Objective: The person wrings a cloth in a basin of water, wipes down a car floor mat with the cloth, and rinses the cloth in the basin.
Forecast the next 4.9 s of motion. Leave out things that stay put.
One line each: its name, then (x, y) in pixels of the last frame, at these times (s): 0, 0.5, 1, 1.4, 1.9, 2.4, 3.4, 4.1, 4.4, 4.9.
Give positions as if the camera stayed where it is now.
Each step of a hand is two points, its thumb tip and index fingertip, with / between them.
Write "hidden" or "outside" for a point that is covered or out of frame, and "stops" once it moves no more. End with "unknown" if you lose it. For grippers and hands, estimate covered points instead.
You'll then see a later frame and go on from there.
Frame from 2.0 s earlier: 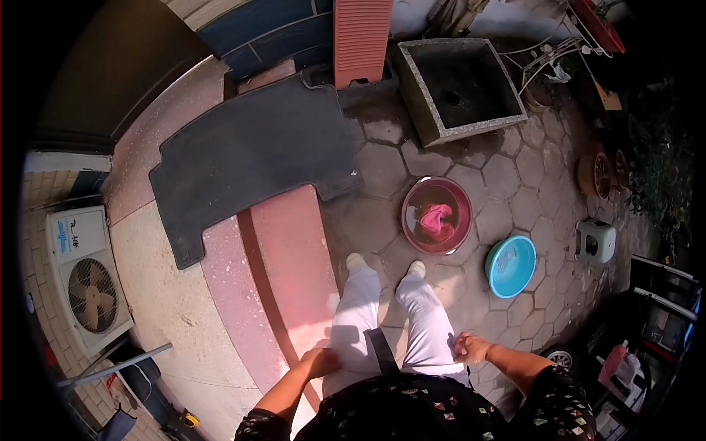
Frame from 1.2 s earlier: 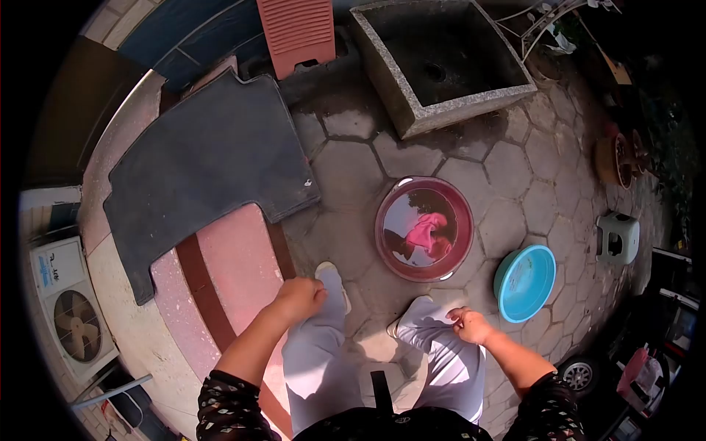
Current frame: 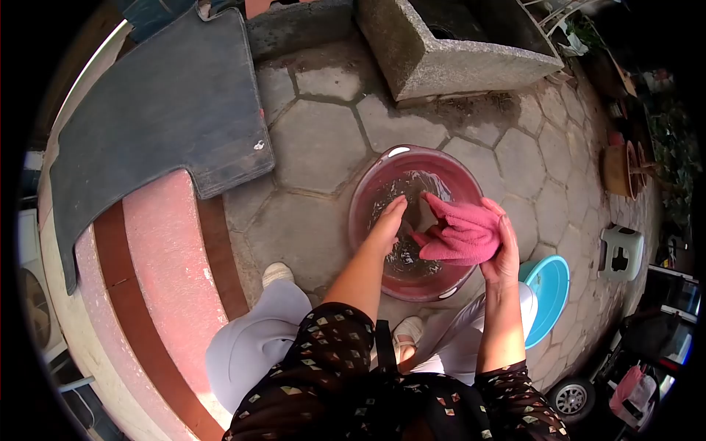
pink cloth: (461, 233) (439, 218) (413, 228) (435, 228) (441, 210) (416, 226) (441, 227) (430, 229) (422, 242) (437, 229)
left hand: (406, 199)/(404, 197) (412, 201)/(421, 201) (401, 217)/(398, 215) (416, 197)/(428, 205) (408, 198)/(437, 206) (401, 207)/(416, 209) (429, 207)/(446, 220) (445, 245)/(429, 226) (440, 254)/(424, 240) (451, 245)/(418, 214)
right hand: (496, 218)/(484, 201) (464, 223)/(464, 194) (423, 246)/(427, 221) (450, 230)/(447, 211) (470, 203)/(462, 188) (428, 248)/(430, 225) (453, 207)/(443, 198) (426, 202)/(427, 200) (411, 222)/(422, 218) (431, 200)/(440, 203)

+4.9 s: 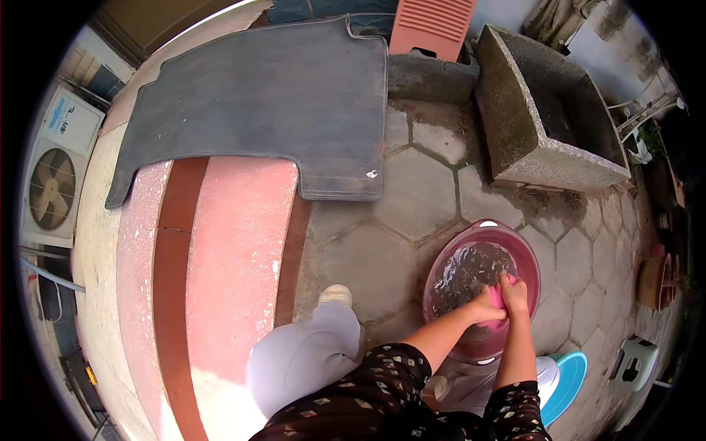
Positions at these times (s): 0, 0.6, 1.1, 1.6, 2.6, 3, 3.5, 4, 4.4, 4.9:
pink cloth: (496, 301) (509, 304) (499, 303) (495, 302) (425, 286) (421, 270) (382, 215) (290, 167) (291, 169) (288, 111)
dark gray car floor mat: (259, 101) (259, 101) (259, 101) (259, 101) (256, 102) (265, 129) (263, 155) (234, 153) stops
left hand: (508, 316)/(485, 283) (515, 311)/(516, 309) (504, 318)/(488, 302) (500, 306)/(487, 276) (263, 145)/(266, 151) (293, 188)/(294, 195) (320, 237)/(325, 246) (277, 236)/(262, 207) (278, 236)/(265, 210) (281, 243)/(267, 213)
right hand: (501, 274)/(505, 280) (534, 293)/(519, 273) (510, 285)/(506, 280) (519, 284)/(506, 276) (434, 262)/(421, 250) (438, 245)/(422, 241) (398, 210)/(398, 194) (280, 211)/(280, 178) (266, 214)/(266, 176) (276, 133)/(267, 122)

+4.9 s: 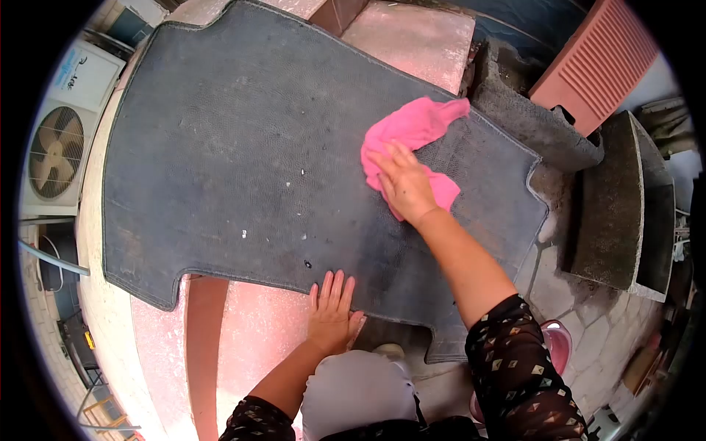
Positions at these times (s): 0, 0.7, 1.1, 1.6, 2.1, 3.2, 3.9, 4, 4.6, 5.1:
pink cloth: (406, 149) (377, 153) (356, 154) (376, 221) (346, 280) (343, 280) (391, 189) (388, 187) (399, 174) (402, 189)
left hand: (360, 316)/(348, 279) (362, 319)/(350, 283) (362, 316)/(350, 281) (291, 280)/(284, 253) (258, 234)/(283, 222) (242, 233)/(276, 221) (250, 233)/(278, 221) (250, 234)/(278, 221) (308, 237)/(297, 218) (372, 206)/(361, 176)
right hand: (381, 175)/(371, 155) (368, 189)/(351, 171) (388, 148)/(373, 138) (370, 230)/(356, 188) (352, 307)/(334, 286) (347, 301)/(332, 282) (387, 178)/(388, 147) (381, 186)/(388, 155) (393, 166)/(403, 134) (399, 187)/(395, 150)

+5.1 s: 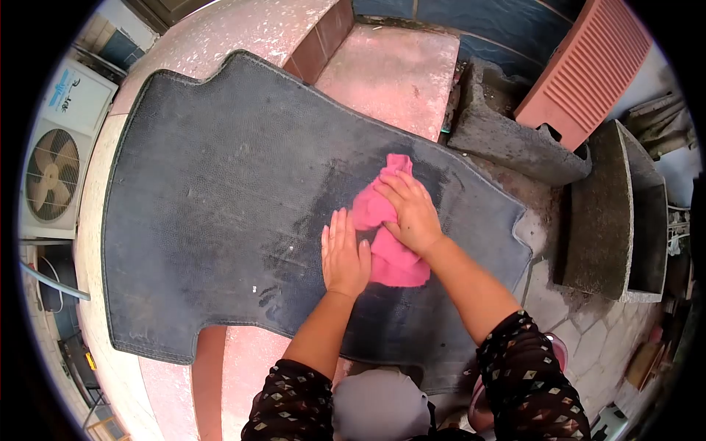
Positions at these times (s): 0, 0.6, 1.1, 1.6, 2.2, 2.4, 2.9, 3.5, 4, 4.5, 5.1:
pink cloth: (389, 224) (408, 188) (377, 172) (346, 182) (361, 168) (361, 198) (381, 247) (388, 268) (384, 288) (398, 264) (420, 219)
left hand: (361, 241)/(350, 212) (364, 244)/(349, 212) (365, 243)/(351, 212) (363, 245)/(348, 216) (363, 243)/(349, 216) (355, 244)/(337, 217) (354, 246)/(337, 220) (346, 245)/(333, 220) stops
right hand: (386, 222)/(381, 186) (408, 180)/(414, 151) (360, 171)/(358, 140) (330, 203)/(321, 169) (355, 160)/(347, 132) (360, 211)/(350, 180) (382, 267)/(377, 234) (394, 290)/(386, 255) (379, 312)/(384, 278) (394, 282)/(409, 250) (422, 216)/(420, 209)

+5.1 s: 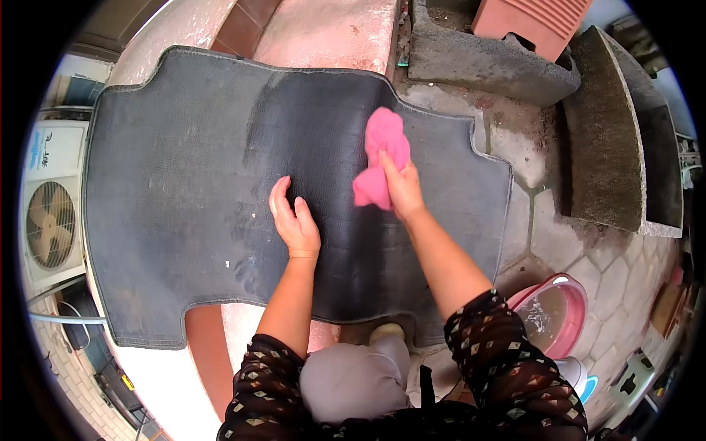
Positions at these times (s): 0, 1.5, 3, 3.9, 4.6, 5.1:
pink cloth: (382, 158) (439, 283) (308, 298) (280, 213) (270, 264) (287, 276)
dark gray car floor mat: (263, 185) (275, 191) (219, 191) stops
left hand: (296, 200)/(286, 180) (235, 309)/(246, 304) (239, 264)/(221, 239) (243, 255)/(231, 231) (231, 261)/(229, 240) (234, 258)/(228, 238)
right hand: (381, 154)/(381, 147) (462, 269)/(439, 251) (309, 312)/(290, 305) (278, 245)/(262, 214) (272, 281)/(256, 279) (275, 294)/(258, 295)

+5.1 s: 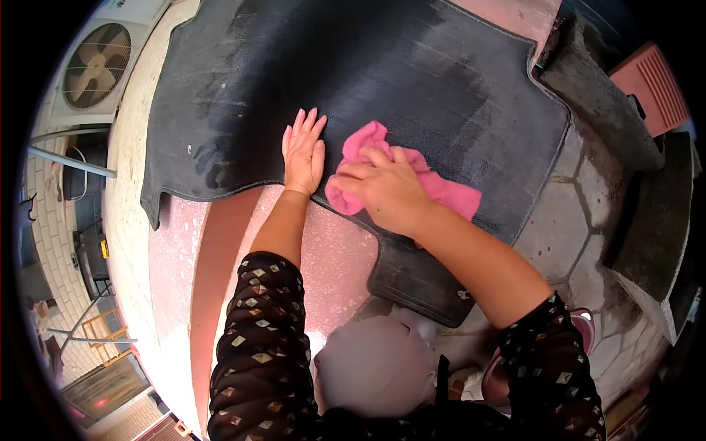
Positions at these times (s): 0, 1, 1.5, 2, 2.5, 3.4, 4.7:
pink cloth: (388, 179) (414, 225) (443, 152) (429, 78) (453, 52) (503, 100) (474, 51)
left hand: (320, 140)/(325, 118) (323, 140)/(323, 115) (359, 132)/(330, 109) (359, 135)/(344, 106) stops
right hand: (362, 193)/(343, 185) (405, 252)/(390, 247) (430, 137)/(409, 118) (415, 64)/(398, 51) (444, 30)/(431, 16) (498, 90)/(490, 69) (488, 20)/(504, 7)

